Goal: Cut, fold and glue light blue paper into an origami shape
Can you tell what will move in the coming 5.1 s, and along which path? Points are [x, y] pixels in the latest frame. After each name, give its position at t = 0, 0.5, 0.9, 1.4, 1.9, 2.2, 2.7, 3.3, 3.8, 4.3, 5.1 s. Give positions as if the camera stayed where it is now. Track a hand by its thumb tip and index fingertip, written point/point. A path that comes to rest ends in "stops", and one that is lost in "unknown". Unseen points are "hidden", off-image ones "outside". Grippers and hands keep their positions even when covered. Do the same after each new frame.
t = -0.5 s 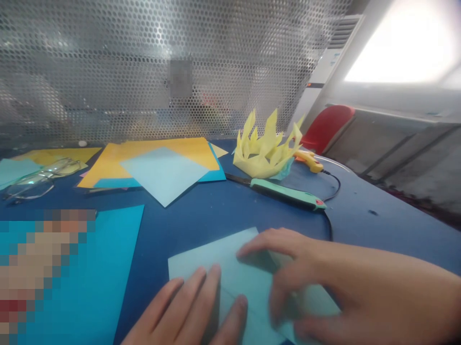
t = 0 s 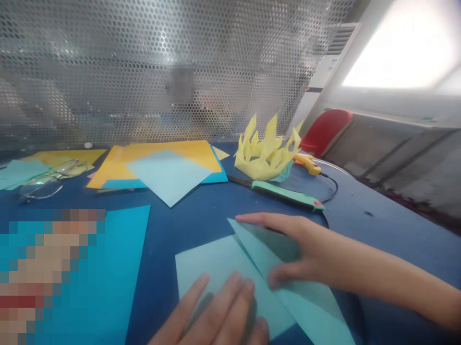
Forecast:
light blue origami paper: [292, 278] [224, 276] [219, 261] [225, 271] [232, 267] [227, 275] [221, 291] [221, 291] [225, 297] [228, 297] [229, 310]
right hand: [262, 284]/[233, 219] [223, 236]/[206, 209] [229, 302]/[207, 215] [241, 270]/[277, 286] [248, 245]/[279, 269] [234, 258]/[229, 243] [222, 274]/[227, 281] [226, 259]/[224, 272] [228, 268]/[225, 282] [228, 259]/[224, 269] [232, 277]/[222, 282]

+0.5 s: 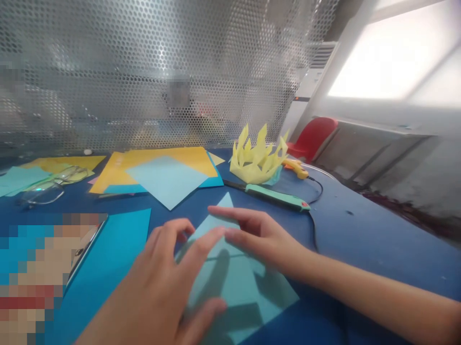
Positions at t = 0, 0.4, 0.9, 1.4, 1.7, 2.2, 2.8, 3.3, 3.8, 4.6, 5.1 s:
light blue origami paper: [220, 264] [216, 250] [221, 257] [226, 253] [222, 260] [217, 275] [217, 275] [221, 280] [223, 277] [224, 287] [220, 280]
right hand: [218, 229]/[204, 207] [224, 282]/[204, 213] [233, 255]/[263, 267] [239, 234]/[264, 253] [228, 246]/[223, 234] [218, 257]/[222, 269] [221, 248]/[220, 261] [224, 256]/[221, 269] [223, 248]/[219, 257] [227, 262]/[218, 266] [226, 250]/[217, 253]

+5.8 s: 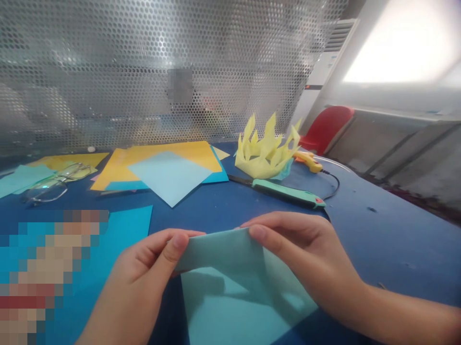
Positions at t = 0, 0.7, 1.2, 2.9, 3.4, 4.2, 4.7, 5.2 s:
light blue origami paper: [222, 254] [229, 308] [233, 308] [232, 300] [232, 296] [235, 240] [230, 279] [231, 270]
right hand: [245, 227]/[242, 240] [238, 305]/[232, 310] [249, 292]/[263, 313] [241, 304]/[242, 310] [239, 315]/[249, 334] [246, 237]/[256, 242] unknown

